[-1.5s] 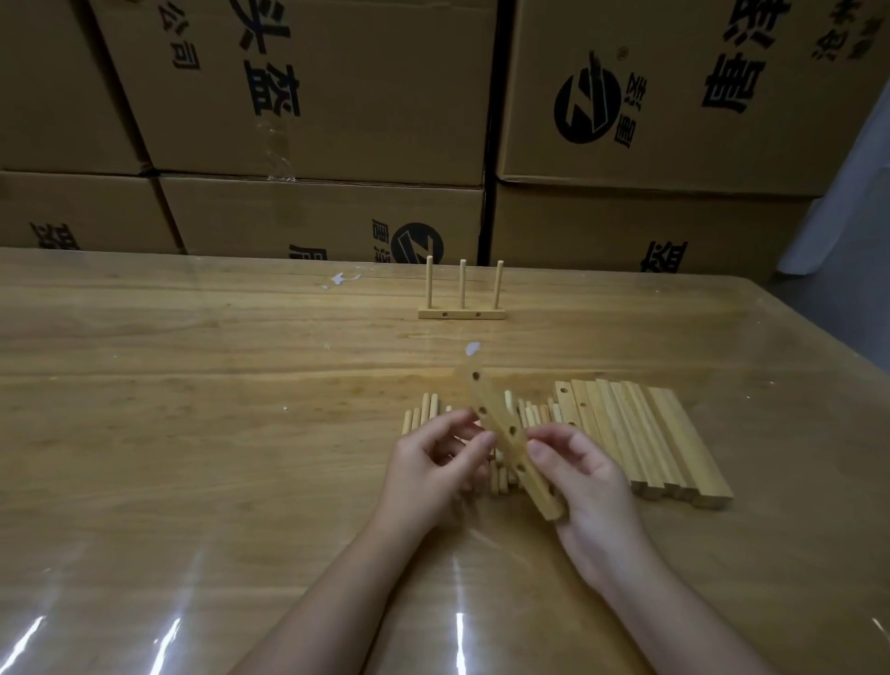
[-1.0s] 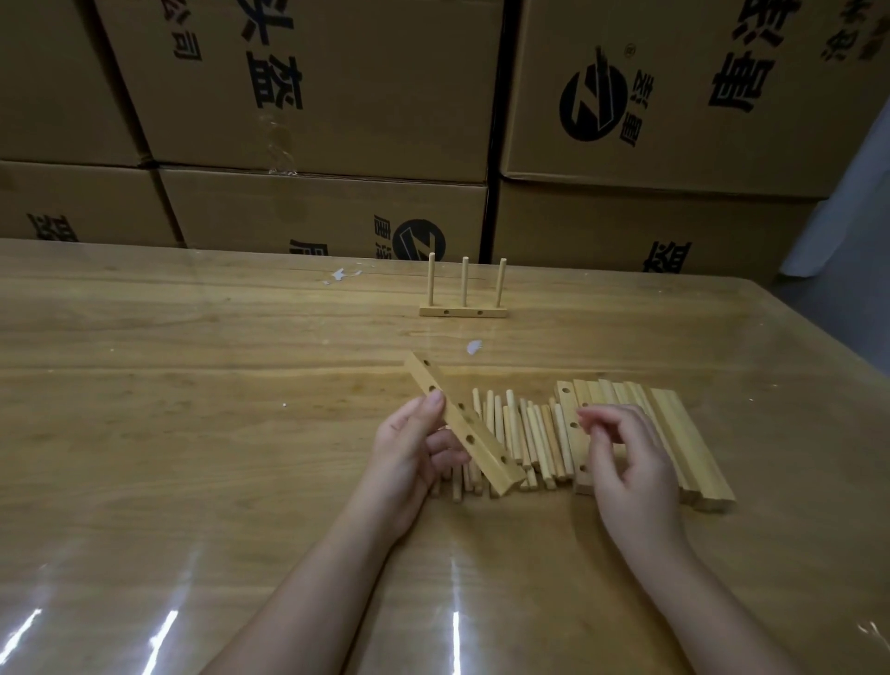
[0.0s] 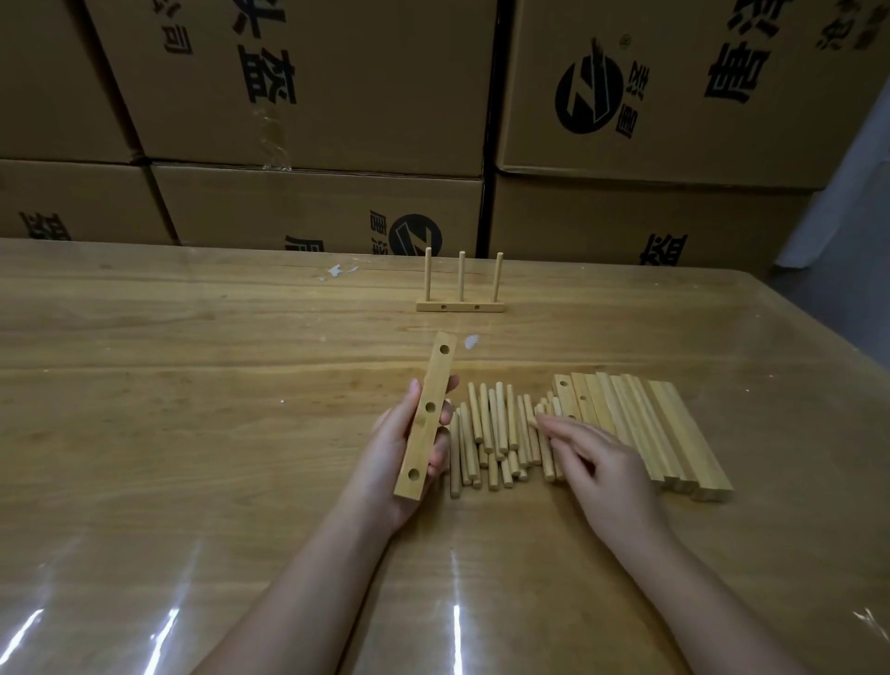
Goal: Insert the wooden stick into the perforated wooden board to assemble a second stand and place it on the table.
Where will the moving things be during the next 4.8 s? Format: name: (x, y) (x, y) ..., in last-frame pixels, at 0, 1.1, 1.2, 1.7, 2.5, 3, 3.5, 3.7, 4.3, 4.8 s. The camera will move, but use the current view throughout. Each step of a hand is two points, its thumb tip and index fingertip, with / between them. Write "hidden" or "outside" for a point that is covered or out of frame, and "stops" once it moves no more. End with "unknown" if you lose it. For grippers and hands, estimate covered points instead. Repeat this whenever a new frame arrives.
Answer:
perforated wooden bar: (427, 415) (448, 400) (457, 403) (476, 415) (485, 424) (488, 423) (484, 419) (484, 419) (485, 422) (490, 424)
round wooden stick: (560, 429) (574, 411) (576, 406) (564, 401) (564, 406) (569, 407) (566, 413) (565, 415) (566, 419) (570, 422)
left hand: (422, 382)/(460, 382) (441, 394)/(466, 384) (446, 399)/(469, 375) (468, 416)/(487, 383) (485, 425)/(503, 386) (490, 429)/(506, 386) (483, 428)/(500, 386) (483, 428)/(500, 385) (486, 432)/(502, 387) (490, 434)/(507, 391)
right hand: (553, 446)/(536, 414) (577, 432)/(569, 418) (576, 424)/(569, 410) (573, 426)/(561, 389) (574, 421)/(562, 388) (578, 421)/(566, 388) (574, 431)/(569, 408) (572, 430)/(564, 411) (574, 423)/(554, 425) (568, 426)/(566, 419)

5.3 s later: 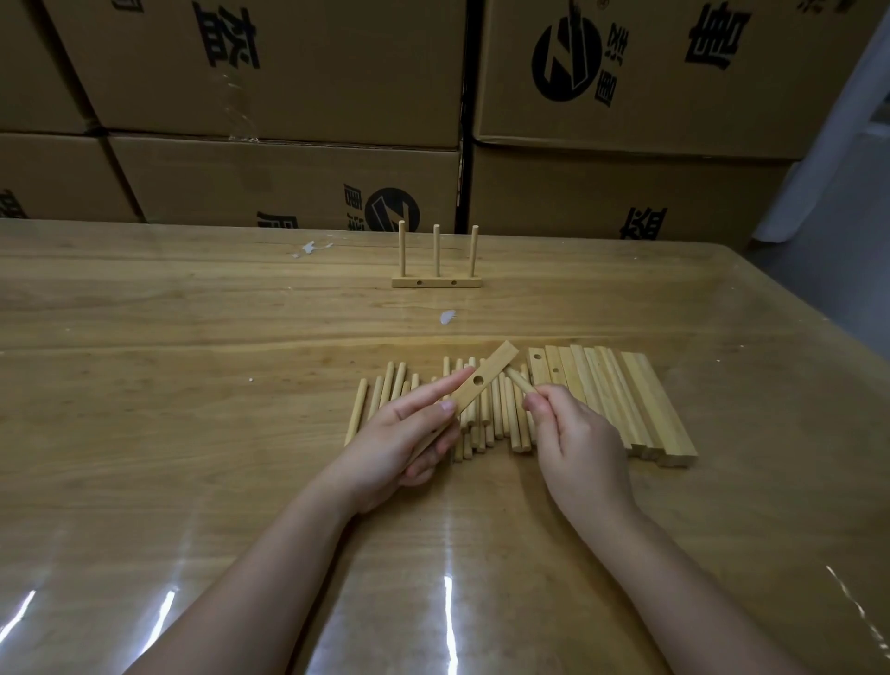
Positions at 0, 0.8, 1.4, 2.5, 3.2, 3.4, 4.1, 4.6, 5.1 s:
round wooden stick: (538, 398) (533, 398) (537, 401) (533, 407) (535, 416) (533, 415) (531, 399) (539, 399) (543, 391)
right hand: (532, 395)/(522, 396) (532, 387)/(507, 408) (527, 397)/(517, 392) (508, 403)/(506, 405) (521, 396)/(508, 421) (522, 397)/(510, 423) (523, 397)/(521, 385) (547, 387)/(536, 436) (561, 380)/(534, 418)

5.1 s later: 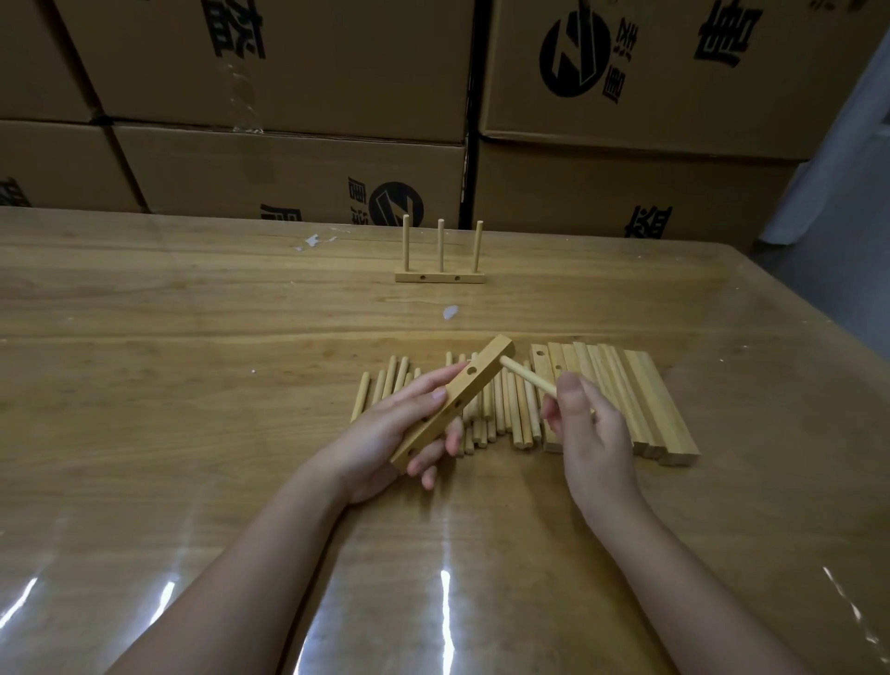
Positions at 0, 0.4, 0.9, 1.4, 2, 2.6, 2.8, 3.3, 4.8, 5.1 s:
perforated wooden bar: (452, 401) (435, 388) (418, 378) (425, 380) (428, 384) (436, 383) (436, 389) (448, 400) stops
round wooden stick: (547, 387) (488, 308) (465, 287) (485, 301) (457, 284) (471, 288) (486, 302) (507, 321) (508, 335) (508, 336)
round wooden stick: hidden (531, 406) (512, 398) (513, 394) (493, 380) (488, 384) (498, 385) (512, 386) (506, 392) (508, 393)
left hand: (448, 395)/(473, 361) (431, 375)/(479, 400) (415, 363)/(457, 387) (422, 367)/(457, 387) (424, 372)/(457, 382) (440, 389)/(456, 387) (449, 402)/(457, 386) (460, 416)/(461, 403) (450, 399)/(461, 405) (458, 404)/(465, 408)
right hand: (565, 376)/(537, 414) (503, 423)/(518, 380) (512, 422)/(527, 415) (524, 416)/(536, 405) (526, 401)/(511, 377) (524, 396)/(506, 371) (534, 396)/(511, 368) (548, 389)/(523, 365) (536, 390)/(527, 397) (538, 390)/(531, 411)

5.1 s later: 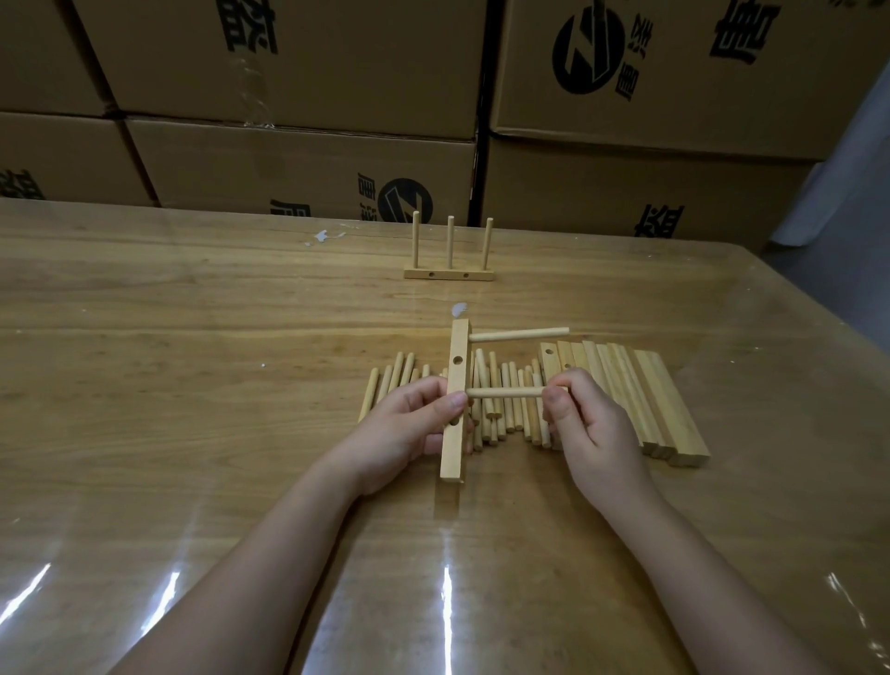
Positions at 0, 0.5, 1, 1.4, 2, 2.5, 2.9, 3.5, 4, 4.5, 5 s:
perforated wooden bar: (456, 399) (456, 396) (457, 399) (448, 385) (437, 377) (442, 379) (443, 379) (444, 381) (437, 376) (426, 352) (433, 344)
round wooden stick: (519, 334) (525, 332) (519, 330) (499, 307) (445, 282) (452, 285) (455, 287) (455, 288) (444, 279) (415, 257) (468, 257)
round wooden stick: (519, 391) (521, 392) (519, 390) (502, 363) (465, 332) (471, 337) (474, 338) (475, 340) (464, 330) (456, 315) (493, 327)
round wooden stick: hidden hidden hidden hidden hidden (492, 410) (492, 411) (499, 408) (512, 396) (504, 400) (525, 396)
left hand: (468, 401)/(474, 405) (466, 397)/(474, 404) (467, 403)/(475, 406) (453, 384)/(471, 388) (437, 373)/(463, 371) (443, 375)/(465, 372) (443, 378)/(466, 374) (444, 378)/(468, 376) (438, 372)/(462, 367) (441, 375)/(448, 343) (456, 398)/(463, 363)
right hand: (549, 388)/(541, 409) (561, 378)/(547, 405) (559, 380)/(550, 403) (579, 373)/(558, 361) (500, 434)/(505, 427) (490, 449)/(482, 420) (488, 448)/(474, 420) (484, 452)/(498, 446) (532, 407)/(514, 386) (511, 405)/(495, 386) (535, 401)/(515, 383)

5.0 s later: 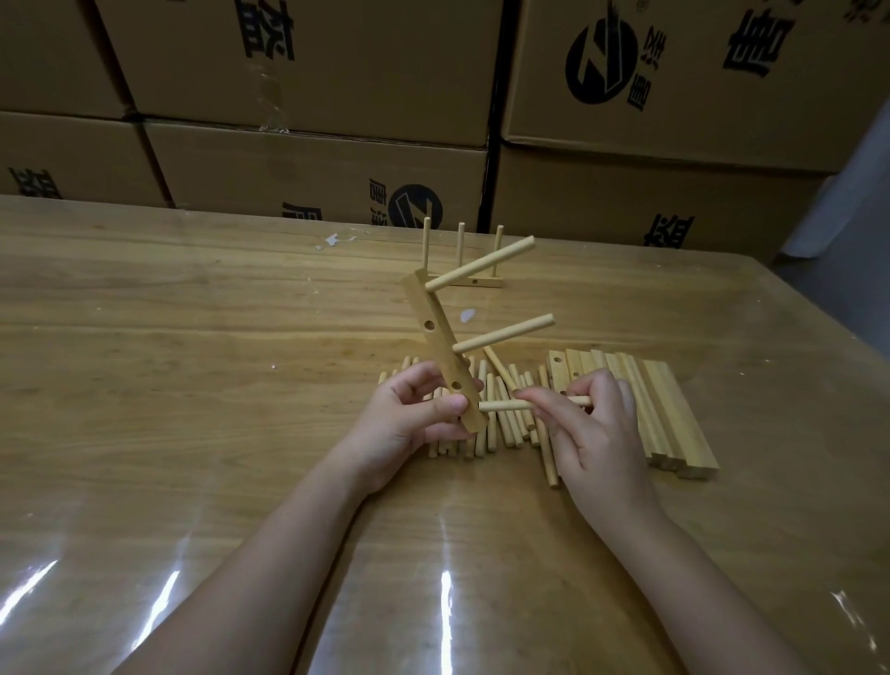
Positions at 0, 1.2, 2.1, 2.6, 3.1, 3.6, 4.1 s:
perforated wooden bar: (444, 349) (465, 355) (450, 349) (453, 347) (454, 349) (471, 375) (480, 396)
round wooden stick: (480, 264) (525, 281) (514, 300) (523, 289) (524, 290) (553, 331) (570, 367)
round wooden stick: (503, 334) (527, 349) (508, 349) (514, 349) (515, 351) (532, 380) (542, 411)
round wooden stick: (534, 404) (531, 413) (505, 406) (507, 411) (508, 415) (512, 441) (512, 466)
left hand: (465, 404)/(473, 369) (469, 412)/(467, 374) (445, 381)/(464, 375) (447, 386)/(471, 369) (447, 391)/(471, 371) (463, 402)/(488, 401) (462, 416)/(488, 421)
right hand: (544, 409)/(524, 390) (532, 416)/(515, 401) (541, 409)/(534, 424) (544, 406)/(534, 440) (547, 403)/(540, 449) (619, 366)/(606, 347) (606, 376)/(596, 378)

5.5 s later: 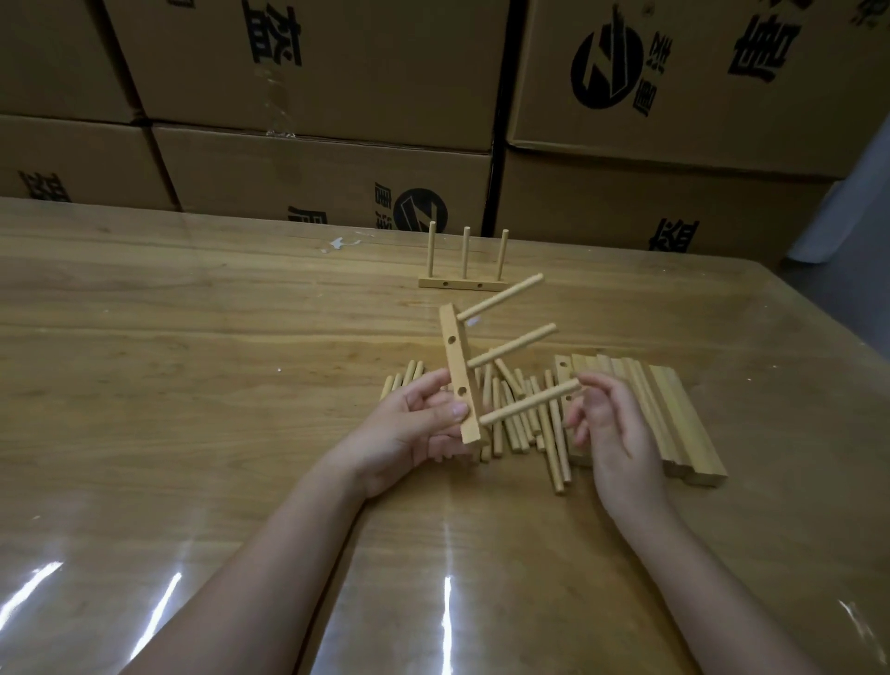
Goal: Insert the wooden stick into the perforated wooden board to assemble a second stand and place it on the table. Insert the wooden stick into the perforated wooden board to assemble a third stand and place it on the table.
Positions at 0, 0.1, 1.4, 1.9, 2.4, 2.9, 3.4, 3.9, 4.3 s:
perforated wooden bar: (460, 373) (448, 369) (475, 383) (457, 366) (459, 326) (468, 294) stops
round wooden stick: (501, 296) (469, 284) (418, 320) (402, 319) (418, 286) (431, 263) (425, 255) (432, 253) (432, 253)
round wooden stick: (512, 345) (493, 331) (482, 335) (460, 321) (462, 288) (470, 264) (464, 259) stops
round wooden stick: (530, 402) (523, 385) (548, 345) (513, 318) (502, 287) (505, 262) stops
left hand: (472, 412)/(478, 375) (470, 409)/(478, 378) (411, 380)/(407, 351) (407, 369)/(396, 345) (416, 328)/(408, 312) (431, 298)/(422, 290) (424, 290)/(410, 286) (430, 299)/(428, 303) (447, 387)/(450, 400)
right hand: (587, 386)/(567, 375) (558, 408)/(541, 396) (542, 413)/(545, 385) (545, 415)/(531, 422) (539, 418)/(524, 418) (544, 409)/(530, 421) (549, 409)/(530, 420) (543, 411)/(531, 422) (574, 404)/(563, 395)

